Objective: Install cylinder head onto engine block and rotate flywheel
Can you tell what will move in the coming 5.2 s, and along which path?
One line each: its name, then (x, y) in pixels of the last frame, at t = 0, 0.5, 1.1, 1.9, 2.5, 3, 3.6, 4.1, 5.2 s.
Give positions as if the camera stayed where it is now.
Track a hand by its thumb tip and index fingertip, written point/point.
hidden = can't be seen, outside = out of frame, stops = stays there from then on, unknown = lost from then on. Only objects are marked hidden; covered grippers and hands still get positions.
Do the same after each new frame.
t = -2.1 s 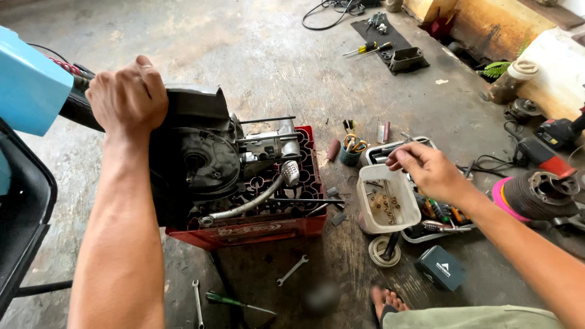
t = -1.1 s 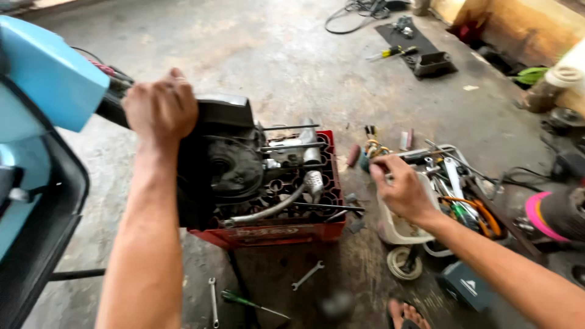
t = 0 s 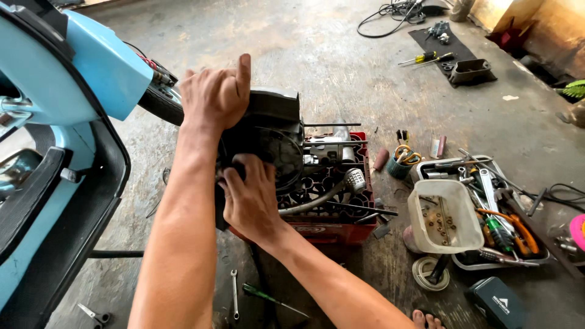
grey engine block with kick-start lever: (279, 160) (284, 163) (283, 174) (284, 183) (290, 189) (280, 181) (280, 181) (280, 181) (288, 190)
black rag: (230, 178) (241, 213) (258, 238) (328, 281) (350, 279) (400, 232) (375, 218) (405, 229) (327, 162)
black rubber mallet: (439, 268) (439, 268) (439, 268) (439, 268) (439, 268) (444, 270) (451, 272) (473, 247) (411, 231)
left hand: (248, 58)/(233, 106) (266, 109)/(243, 122) (294, 164)/(265, 143) (301, 184)/(286, 160) (309, 210)/(298, 160) (366, 258)/(426, 207) (378, 209)/(382, 198) (400, 241)/(413, 208) (318, 157)/(297, 130)
right hand: (225, 180)/(228, 177) (267, 181)/(259, 173) (286, 213)/(268, 214) (347, 251)/(334, 260) (379, 247)/(359, 240) (428, 222)/(405, 212) (442, 254)/(445, 255) (455, 256)/(467, 265) (400, 265)/(396, 261)

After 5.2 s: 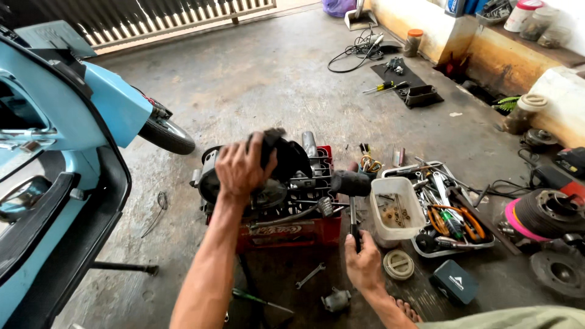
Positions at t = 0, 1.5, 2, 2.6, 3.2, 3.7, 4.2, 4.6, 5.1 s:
grey engine block with kick-start lever: (265, 190) (248, 169) (248, 166) (247, 165) (245, 158) stops
black rag: (282, 154) (259, 113) (258, 109) (257, 105) (255, 99) (256, 102) (256, 105) (245, 101) (203, 124)
black rubber mallet: (352, 206) (304, 210) (287, 215) (313, 220) (293, 199) (301, 190) (298, 194) (317, 185) (317, 185)
left hand: (275, 149)/(260, 133) (242, 94)/(232, 98) (240, 88)/(233, 93) (240, 83)/(230, 92) (239, 76)/(231, 85) (239, 82)/(231, 90) (243, 86)/(230, 85) (230, 81)/(222, 85) (169, 116)/(173, 110)
right hand: (349, 235)/(350, 236) (308, 231)/(310, 235) (295, 233)/(300, 232) (318, 244)/(320, 237) (312, 204)/(312, 196) (313, 190)/(308, 185) (304, 190)/(313, 185) (287, 190)/(290, 173) (347, 161)/(342, 160)

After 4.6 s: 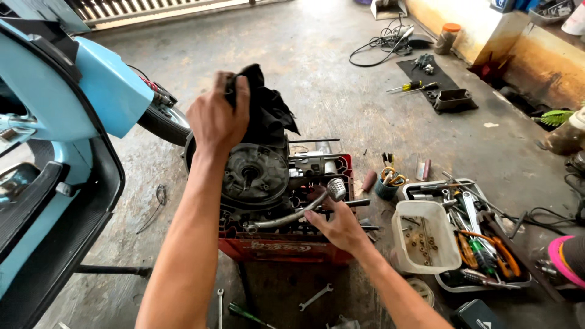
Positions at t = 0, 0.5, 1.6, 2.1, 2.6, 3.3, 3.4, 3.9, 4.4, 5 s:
black rag: (263, 108) (205, 146) (207, 110) (191, 127) (261, 143) (251, 156) (247, 155) (209, 146) (240, 226) (260, 196)
left hand: (246, 82)/(235, 85) (157, 136)/(163, 125) (222, 114)/(197, 116) (206, 124)/(182, 124) (261, 127)/(240, 115) (235, 132)/(219, 130) (223, 123)/(207, 125) (180, 132)/(184, 133) (225, 185)/(224, 191) (258, 178)/(256, 199)
right hand: (305, 215)/(309, 193) (383, 189)/(375, 185) (329, 181)/(333, 178) (352, 227)/(356, 229) outside (331, 151)/(330, 138) (342, 150)/(341, 135) (367, 142)/(367, 149) (329, 158)/(327, 158) (328, 155)/(326, 151)

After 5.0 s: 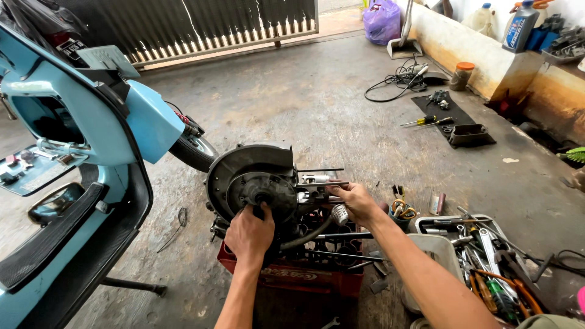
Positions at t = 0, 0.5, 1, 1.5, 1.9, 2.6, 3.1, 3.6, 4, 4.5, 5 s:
black rag: (263, 219) (263, 215) (262, 213) (263, 212) (263, 213) (273, 224) (417, 225) (450, 230) (518, 225) (509, 288) (509, 288)
left hand: (262, 204)/(260, 222) (263, 203)/(261, 220) (263, 203)/(261, 219) (264, 202)/(262, 220) (264, 201)/(262, 218) (228, 206)/(250, 205) (382, 222)/(408, 199) (394, 210)/(441, 213) (484, 210)/(476, 209) (522, 255)/(508, 249) outside
right hand: (330, 185)/(329, 181) (324, 192)/(325, 178) (326, 191)/(327, 178) (326, 192)/(327, 179) (326, 197)/(327, 176) (394, 178)/(390, 172) (406, 221)/(386, 183) (420, 206)/(416, 203) (501, 206)/(501, 198) (508, 268)/(506, 259) outside

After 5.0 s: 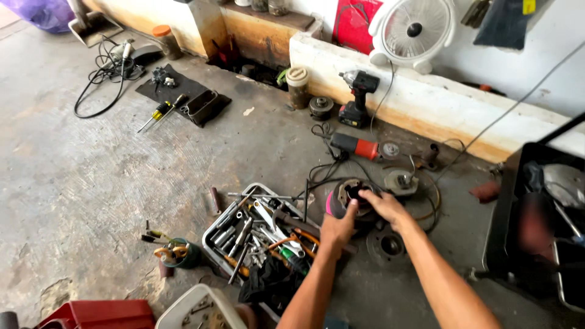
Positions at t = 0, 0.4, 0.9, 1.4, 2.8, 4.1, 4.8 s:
finned engine cylinder: (355, 199) (356, 201) (262, 201) outside (39, 324) outside outside
left hand: (357, 200)/(340, 211) (354, 203)/(342, 217) (197, 309)/(213, 266) outside outside outside outside
right hand: (350, 189)/(366, 197) (365, 200)/(366, 209) (283, 230)/(318, 192) outside outside outside outside

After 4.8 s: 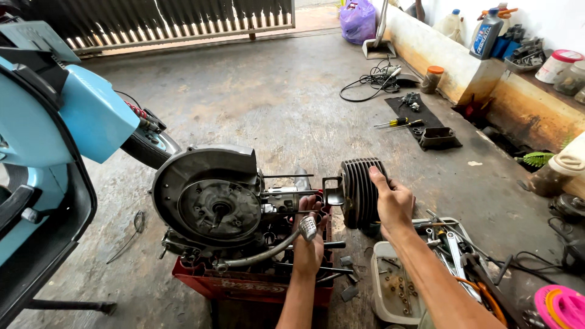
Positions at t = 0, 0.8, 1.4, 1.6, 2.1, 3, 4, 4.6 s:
finned engine cylinder: (361, 192) (346, 195) (342, 194) stops
left hand: (309, 217)/(306, 198) (313, 210)/(308, 195) (307, 212)/(311, 198) (302, 214)/(298, 199) (293, 211)/(289, 202) (292, 206)/(281, 200) (291, 201)/(279, 197) (293, 204)/(283, 196)
right hand: (371, 172)/(375, 189) (358, 177)/(373, 206) (357, 179)/(359, 194) (352, 179)/(354, 193) (355, 184)/(354, 193) (349, 176)/(348, 184) (359, 182)/(357, 190) (357, 174)/(355, 183)

